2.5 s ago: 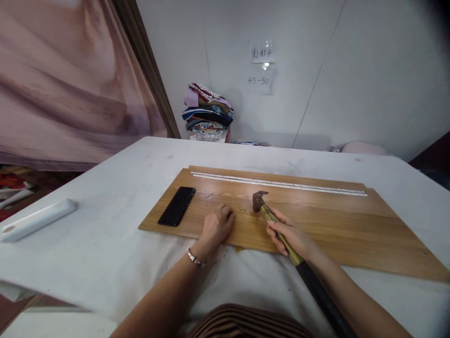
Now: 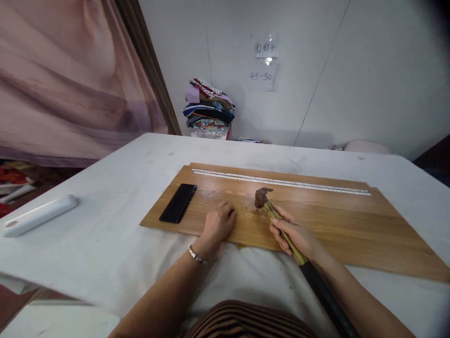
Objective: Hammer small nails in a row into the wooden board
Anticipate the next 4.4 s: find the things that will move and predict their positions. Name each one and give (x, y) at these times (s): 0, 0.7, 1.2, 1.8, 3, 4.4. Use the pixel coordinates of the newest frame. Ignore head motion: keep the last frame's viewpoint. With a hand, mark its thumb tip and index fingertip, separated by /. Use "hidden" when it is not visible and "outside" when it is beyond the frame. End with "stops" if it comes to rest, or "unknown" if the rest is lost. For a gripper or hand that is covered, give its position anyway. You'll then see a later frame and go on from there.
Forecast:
claw hammer with yellow and black handle: (303, 262) (304, 262) (304, 263) (306, 259) (198, 236) (208, 237)
left hand: (234, 212)/(234, 215) (234, 211)/(233, 215) (234, 212)/(234, 215) (234, 211)/(235, 215) (250, 187)/(247, 198) (256, 205)/(248, 217)
right hand: (272, 218)/(265, 203) (272, 218)/(265, 203) (271, 220)/(264, 204) (276, 213)/(268, 201) (298, 200)/(291, 194) (293, 202)/(287, 199)

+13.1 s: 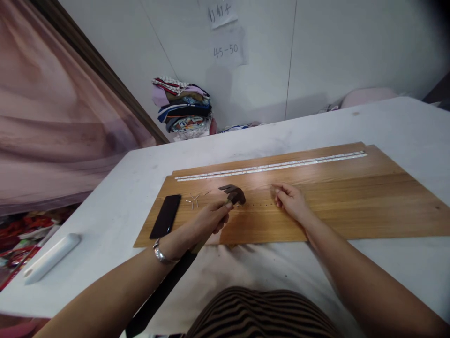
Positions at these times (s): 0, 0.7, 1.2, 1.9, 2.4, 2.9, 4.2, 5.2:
claw hammer with yellow and black handle: (188, 257) (189, 256) (189, 257) (190, 258) (190, 259) (190, 258) (189, 258) (215, 212)
left hand: (234, 203)/(233, 211) (233, 203)/(233, 210) (234, 203)/(233, 211) (235, 205)/(234, 214) (235, 205)/(234, 213) (235, 204)/(234, 213) (234, 204)/(234, 212) (225, 149)/(229, 160)
right hand: (276, 190)/(269, 186) (276, 191)/(270, 186) (276, 190)/(270, 187) (276, 190)/(270, 186) (276, 190)/(270, 187) (275, 190)/(269, 187) (275, 190)/(270, 187) (263, 201)/(257, 193)

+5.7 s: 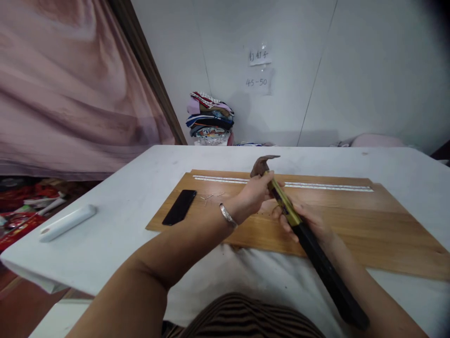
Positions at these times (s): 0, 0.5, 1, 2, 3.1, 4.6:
claw hammer with yellow and black handle: (298, 226) (305, 237) (303, 244) (296, 257) (291, 263) (289, 263)
left hand: (273, 172)/(277, 177) (267, 191)/(273, 197) (236, 223)/(236, 229) stops
right hand: (293, 203)/(275, 191) (278, 207)/(274, 213) (274, 219)/(272, 218) (268, 226)/(267, 222) (266, 232)/(264, 222) (267, 232)/(263, 221)

